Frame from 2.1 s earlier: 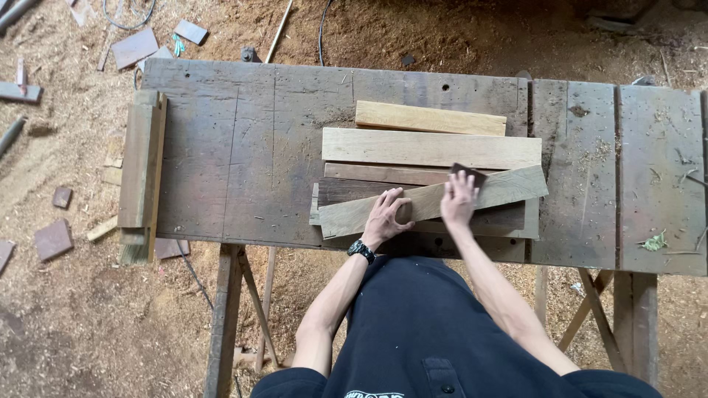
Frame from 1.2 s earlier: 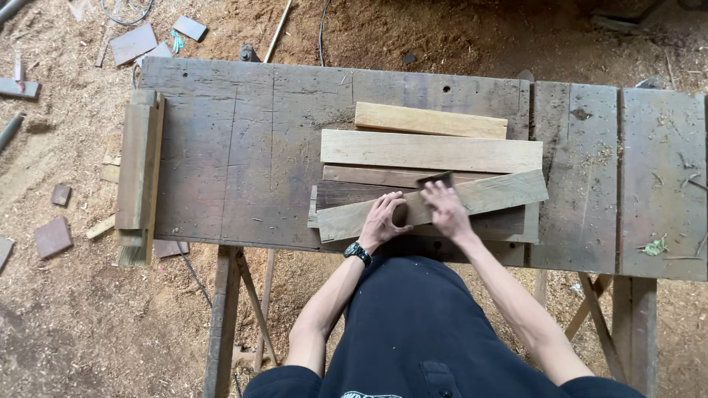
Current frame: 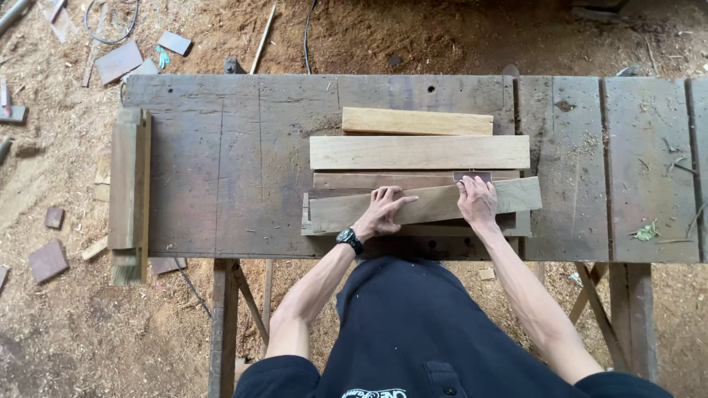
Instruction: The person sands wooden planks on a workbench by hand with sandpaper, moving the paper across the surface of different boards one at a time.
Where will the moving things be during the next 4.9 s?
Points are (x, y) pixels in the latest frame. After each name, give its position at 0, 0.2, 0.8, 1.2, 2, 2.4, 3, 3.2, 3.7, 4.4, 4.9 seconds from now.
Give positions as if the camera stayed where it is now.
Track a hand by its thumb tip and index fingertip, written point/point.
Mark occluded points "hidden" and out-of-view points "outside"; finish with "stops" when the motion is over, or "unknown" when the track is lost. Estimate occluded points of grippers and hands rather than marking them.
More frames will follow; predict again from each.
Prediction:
dark brown sandpaper piece: (472, 180) (475, 184) (422, 184) (415, 191) (390, 196) (427, 199) (421, 202) (379, 206) (383, 195) (367, 194) (390, 188)
long grey-tan wooden plank: (426, 205) (427, 205) (426, 208) (423, 210) (435, 212) (442, 215) (441, 218) (441, 217) (442, 219) (440, 215) (439, 209)
left hand: (394, 226)/(415, 197) (394, 225)/(416, 198) (403, 214)/(404, 183) (402, 205)/(415, 194) (388, 210)/(399, 197) (421, 213)/(436, 202) (413, 219)/(428, 206) (372, 217)/(387, 208) (381, 206)/(392, 202) (368, 206)/(375, 198) (393, 200)/(398, 187)
right hand: (461, 182)/(462, 177) (461, 192)/(462, 185) (413, 202)/(410, 190) (436, 196)/(436, 188) (458, 198)/(461, 188) (462, 203)/(465, 193) (460, 207)/(464, 194) (459, 205)/(464, 193) (461, 206)/(465, 194) (462, 205)/(467, 191) (463, 199)/(467, 185)

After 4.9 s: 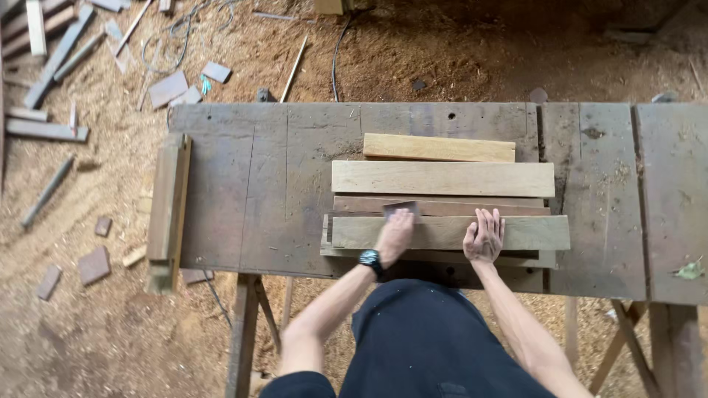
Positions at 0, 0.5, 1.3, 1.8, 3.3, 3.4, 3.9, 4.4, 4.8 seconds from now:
dark brown sandpaper piece: (400, 211) (406, 208) (349, 213) (345, 209) (339, 212) stops
left hand: (403, 223)/(408, 210) (411, 222)/(413, 207) (346, 229)/(356, 213) (344, 223)/(352, 206) (345, 224)/(348, 209) (345, 224)/(350, 208) (348, 216)/(346, 205) (339, 222)/(341, 207) (342, 219)/(343, 206)
right hand: (474, 222)/(478, 208) (469, 215)/(472, 201) (460, 216)/(470, 199) (439, 220)/(443, 204) stops

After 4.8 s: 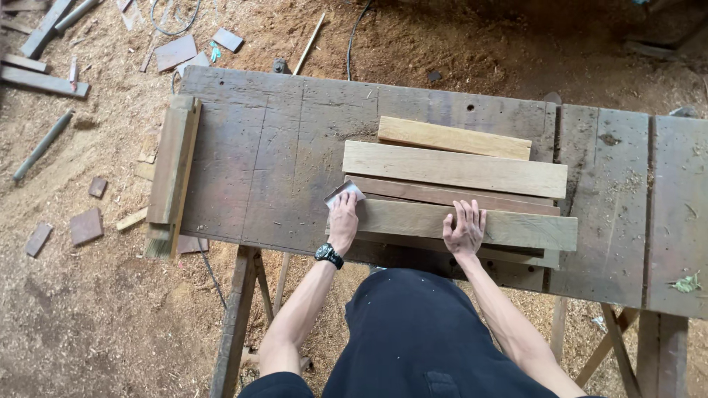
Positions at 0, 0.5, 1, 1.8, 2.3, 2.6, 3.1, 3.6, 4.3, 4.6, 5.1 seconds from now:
dark brown sandpaper piece: (344, 195) (350, 192) (347, 196) (353, 192) (360, 194) (367, 195) (338, 193) (341, 195) (373, 200) (359, 194) (389, 198)
left hand: (349, 202)/(351, 190) (358, 207)/(361, 192) (345, 211)/(356, 191) (351, 208)/(364, 191) (358, 209)/(368, 192) (362, 211)/(375, 196) (341, 209)/(343, 193) (351, 206)/(353, 192) (381, 208)/(384, 196) (367, 205)/(376, 192) (385, 214)/(398, 199)

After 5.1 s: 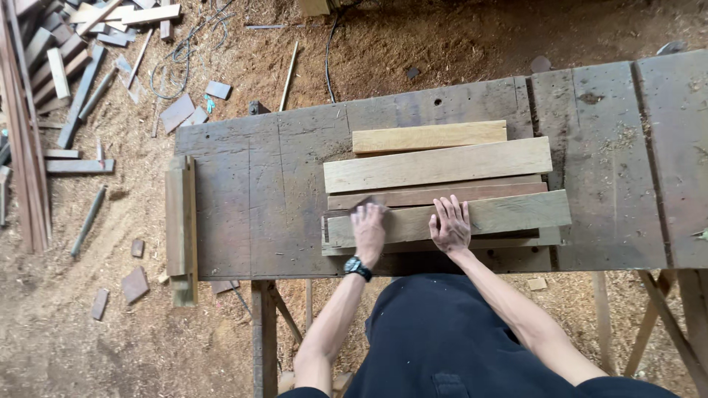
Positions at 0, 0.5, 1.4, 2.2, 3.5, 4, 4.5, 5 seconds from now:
dark brown sandpaper piece: (368, 208) (365, 210) (370, 210) (391, 212) (441, 201) (467, 194) (486, 194) (473, 197)
long grey-tan wooden plank: (447, 220) (446, 224) (431, 227) (443, 230) (454, 216) (445, 220) (439, 223) (439, 225)
left hand: (368, 224)/(378, 207) (367, 223)/(373, 207) (377, 224)/(383, 211) (398, 225)/(403, 212) (429, 226)/(427, 212) (422, 233)/(421, 215) (418, 236)/(416, 218) (418, 238)/(416, 220)
right hand: (434, 216)/(437, 200) (435, 218)/(436, 203) (428, 219)/(428, 204) (435, 237)/(444, 199) (439, 219)/(431, 205) (461, 201)/(460, 190) (478, 197)/(479, 191) (467, 205)/(464, 199)

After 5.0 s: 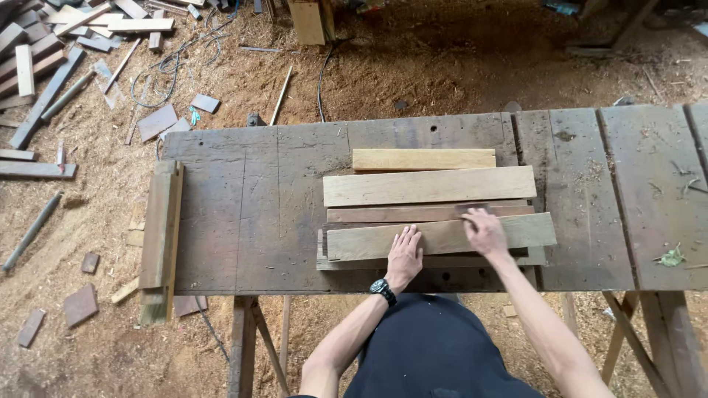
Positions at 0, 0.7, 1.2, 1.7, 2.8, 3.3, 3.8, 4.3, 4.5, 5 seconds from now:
dark brown sandpaper piece: (472, 212) (506, 206) (471, 207) (479, 207) (526, 204) (479, 214) (478, 211) (521, 208) (537, 204) (541, 203)
left hand: (420, 248)/(419, 231) (430, 239)/(421, 223) (432, 237)/(423, 219) (437, 237)/(427, 210) (438, 251)/(432, 224) (432, 249)/(424, 226) (442, 242)/(428, 219) (457, 242)/(441, 218) stops
right hand: (466, 219)/(463, 213) (496, 214)/(493, 203) (472, 223)/(464, 212) (473, 223)/(469, 212) (511, 210)/(513, 200) (475, 232)/(472, 217) (477, 227)/(470, 216) (521, 223)/(517, 213) (533, 215)/(528, 206) (537, 218)/(532, 206)

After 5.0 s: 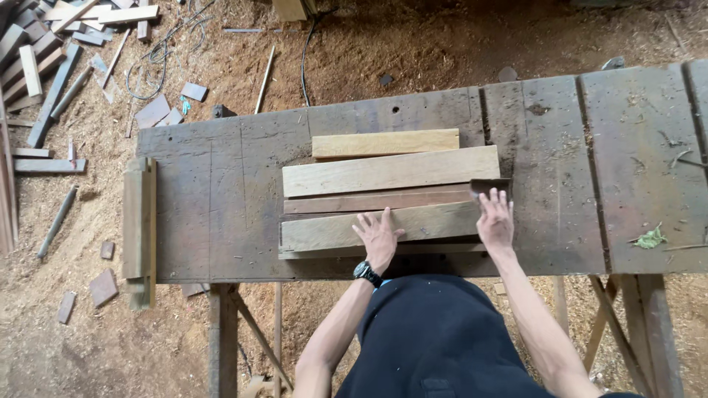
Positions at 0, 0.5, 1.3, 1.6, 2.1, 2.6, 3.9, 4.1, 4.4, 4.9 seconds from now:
dark brown sandpaper piece: (490, 190) (496, 192) (510, 196) (502, 195) (511, 188) (515, 188) (461, 213) (453, 209) (452, 210) (478, 198)
long grey-tan wooden plank: (394, 226) (392, 225) (387, 226) (387, 225) (391, 223) (391, 221) (392, 223) (388, 224) (384, 226) (376, 228)
left hand: (404, 230)/(386, 207) (404, 234)/(386, 208) (400, 239)/(383, 210) (401, 238)/(383, 208) (404, 238)/(385, 207) (404, 236)/(386, 205) (391, 235)/(386, 208) (387, 234)/(382, 208) stops
right hand: (485, 206)/(482, 194) (483, 199)/(488, 189) (500, 198)/(506, 191) (497, 198)/(499, 187) (505, 194)/(506, 181) (503, 200)/(502, 187) (446, 222)/(451, 210) (445, 222)/(448, 209) (441, 220)/(440, 207) (466, 208)/(466, 193)

